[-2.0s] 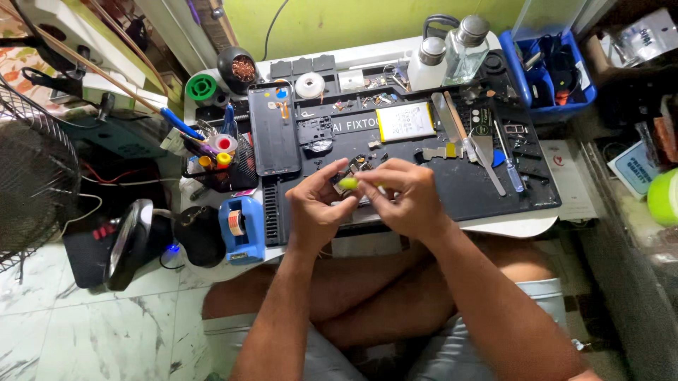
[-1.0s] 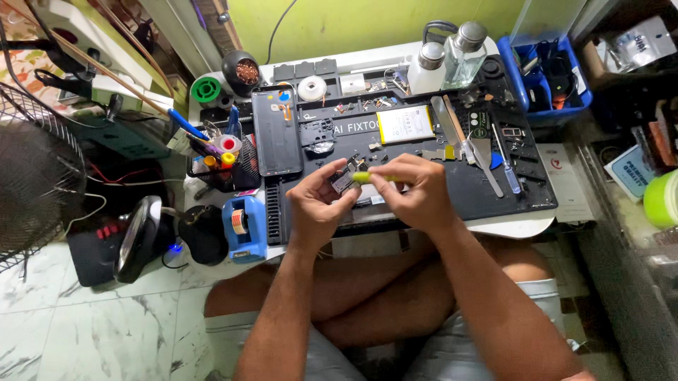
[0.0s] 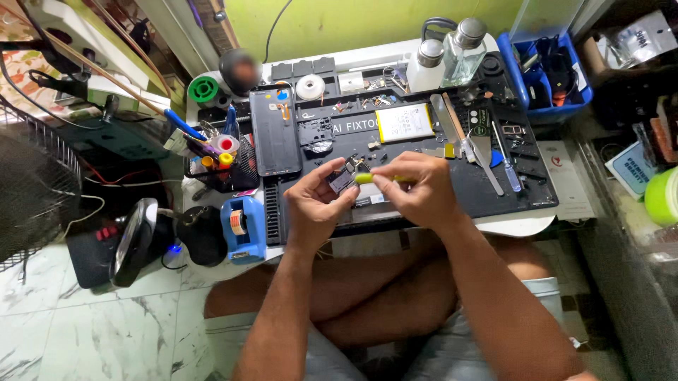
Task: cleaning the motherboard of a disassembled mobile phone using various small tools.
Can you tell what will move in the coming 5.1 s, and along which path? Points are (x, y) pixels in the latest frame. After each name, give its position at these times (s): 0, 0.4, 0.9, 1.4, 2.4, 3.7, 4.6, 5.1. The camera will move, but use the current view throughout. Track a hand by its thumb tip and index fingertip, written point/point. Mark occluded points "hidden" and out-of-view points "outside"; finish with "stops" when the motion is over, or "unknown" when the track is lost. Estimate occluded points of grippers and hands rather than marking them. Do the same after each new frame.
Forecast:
left hand: (355, 191)/(337, 161) (356, 192)/(338, 162) (352, 192)/(335, 161) (352, 194)/(335, 161) (355, 198)/(341, 165) (359, 195)/(343, 161) (359, 191)/(341, 158) (340, 185)/(335, 156)
right hand: (374, 172)/(368, 171) (379, 172)/(376, 170) (376, 174)/(371, 172) (382, 165)/(376, 163) (367, 177)/(362, 177) (376, 162)/(374, 156) (386, 166)/(381, 166) (375, 171)/(371, 169)

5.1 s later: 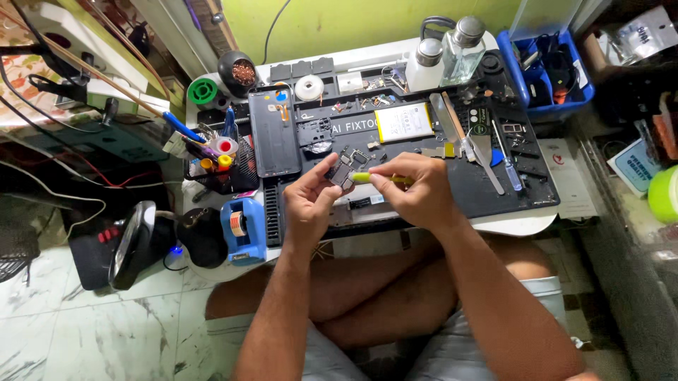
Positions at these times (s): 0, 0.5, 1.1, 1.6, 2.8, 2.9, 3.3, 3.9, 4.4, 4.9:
small phone motherboard: (346, 169) (347, 170) (348, 173) (351, 176) (356, 175) (357, 175) (360, 172) (345, 175) (355, 181) (356, 180)
yellow-green toothbrush: (388, 179) (387, 173) (384, 177) (382, 177) (404, 150) (399, 157) (400, 161) (377, 201) (381, 185) (382, 184)
left hand: (339, 185)/(334, 157) (337, 186)/(336, 155) (339, 189)/(340, 158) (339, 193)/(341, 160) (341, 193)/(341, 155) (342, 194)/(342, 155) (349, 191)/(343, 157) (354, 196)/(330, 149) (370, 210)/(342, 155) (371, 211)/(343, 157)
right hand: (373, 172)/(369, 169) (372, 168)/(368, 167) (369, 173)/(365, 170) (366, 171)/(362, 166) (380, 157)/(390, 138) (375, 164)/(379, 147) (379, 165)/(377, 156) (351, 203)/(348, 186) (369, 180)/(357, 173) (372, 184)/(362, 178)

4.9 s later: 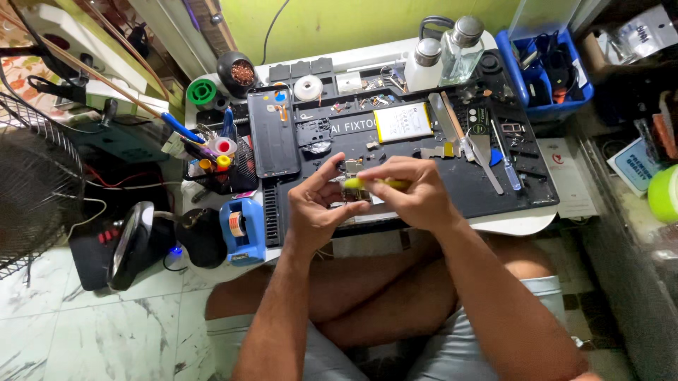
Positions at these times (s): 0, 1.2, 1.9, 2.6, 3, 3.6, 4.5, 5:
yellow-green toothbrush: (380, 184) (392, 173) (389, 184) (388, 187) (383, 187) (388, 173) (393, 172) (401, 162)
right hand: (370, 184)/(360, 178) (378, 170)/(372, 167) (374, 184)/(367, 179) (370, 187)/(366, 183) (367, 189)/(363, 183) (372, 166)/(368, 158) (378, 163)/(374, 166) (393, 155)/(385, 158)

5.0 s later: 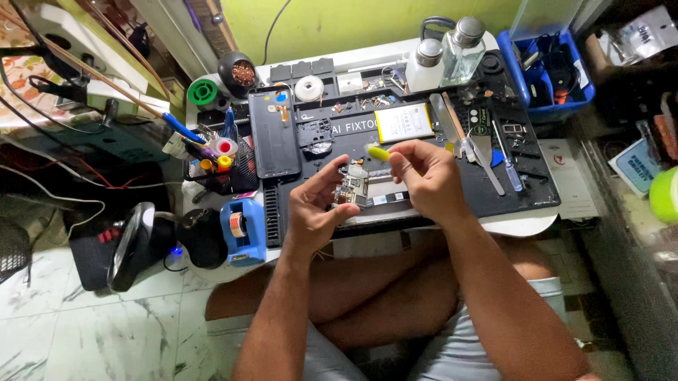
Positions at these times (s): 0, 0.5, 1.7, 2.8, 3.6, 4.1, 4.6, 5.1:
small phone motherboard: (353, 185) (353, 197) (358, 188) (348, 170) stops
yellow-green toothbrush: (402, 162) (400, 176) (405, 171) (383, 185) (391, 173) (391, 171) (390, 171) (381, 188)
left hand: (357, 211)/(341, 161) (366, 225)/(353, 162) (365, 201)/(361, 180) (345, 185)/(342, 169) stops
right hand: (394, 155)/(386, 158) (374, 183)/(364, 187) (372, 174)/(372, 181) (362, 187)/(360, 173) (373, 167)/(369, 167) (373, 163)/(372, 161) (373, 166)/(371, 166) (363, 183)/(359, 184)

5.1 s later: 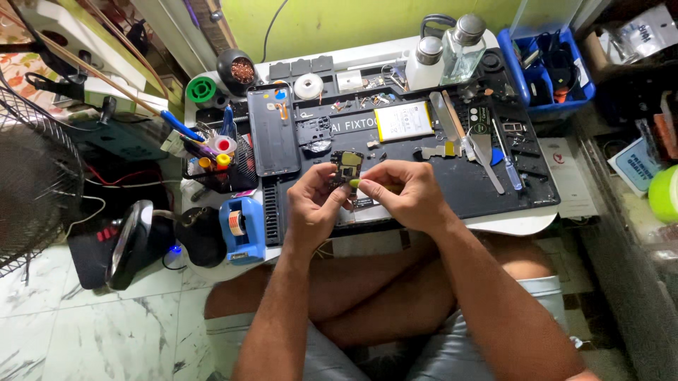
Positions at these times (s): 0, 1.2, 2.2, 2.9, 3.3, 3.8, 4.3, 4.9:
yellow-green toothbrush: (381, 186) (381, 183) (389, 182) (390, 182) (381, 184) (382, 176) (382, 175) (410, 143)
left hand: (348, 185)/(342, 167) (346, 187)/(342, 165) (360, 195)/(342, 150) (368, 201)/(344, 152) (343, 184)/(339, 153) (337, 181)/(348, 163) (340, 178)/(355, 164) (333, 178)/(340, 154)
right hand: (363, 181)/(359, 183) (363, 176)/(361, 177) (365, 177)/(364, 182) (366, 178)/(363, 173) (360, 185)/(358, 159) (363, 171)/(361, 163) (364, 169)/(361, 160) (408, 149)/(407, 125)

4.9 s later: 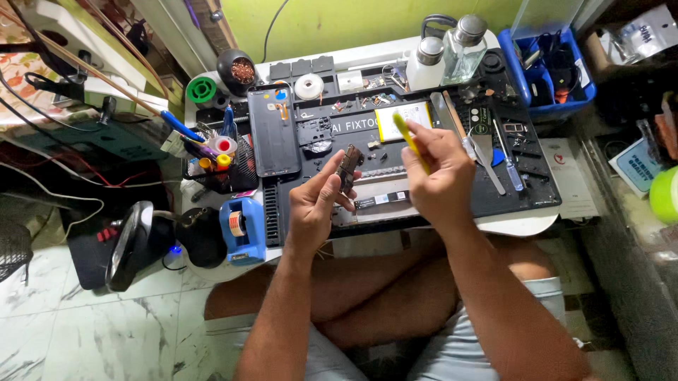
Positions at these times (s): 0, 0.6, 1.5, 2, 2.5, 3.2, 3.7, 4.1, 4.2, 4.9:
yellow-green toothbrush: (412, 144) (385, 171) (390, 166) (390, 166) hidden hidden hidden hidden hidden hidden
thin wooden-handled brush: (458, 124) (458, 124) (460, 117) (424, 134) (399, 163) (392, 168) (391, 165) (392, 169) (387, 175) (387, 174)
left hand: (334, 179)/(342, 155) (332, 177)/(336, 151) (343, 182)/(343, 153) (332, 175)/(345, 155) (335, 176)/(348, 160) (348, 180)/(347, 156) (348, 186)/(348, 160) stops
right hand: (409, 150)/(408, 125) (388, 174)/(382, 171) (464, 126)/(467, 122) (402, 146)/(420, 122) (379, 162)/(379, 158) (370, 172)/(370, 164) (370, 167)/(366, 162) (369, 175)/(365, 166) (364, 180)/(360, 174) (365, 180)/(362, 173)

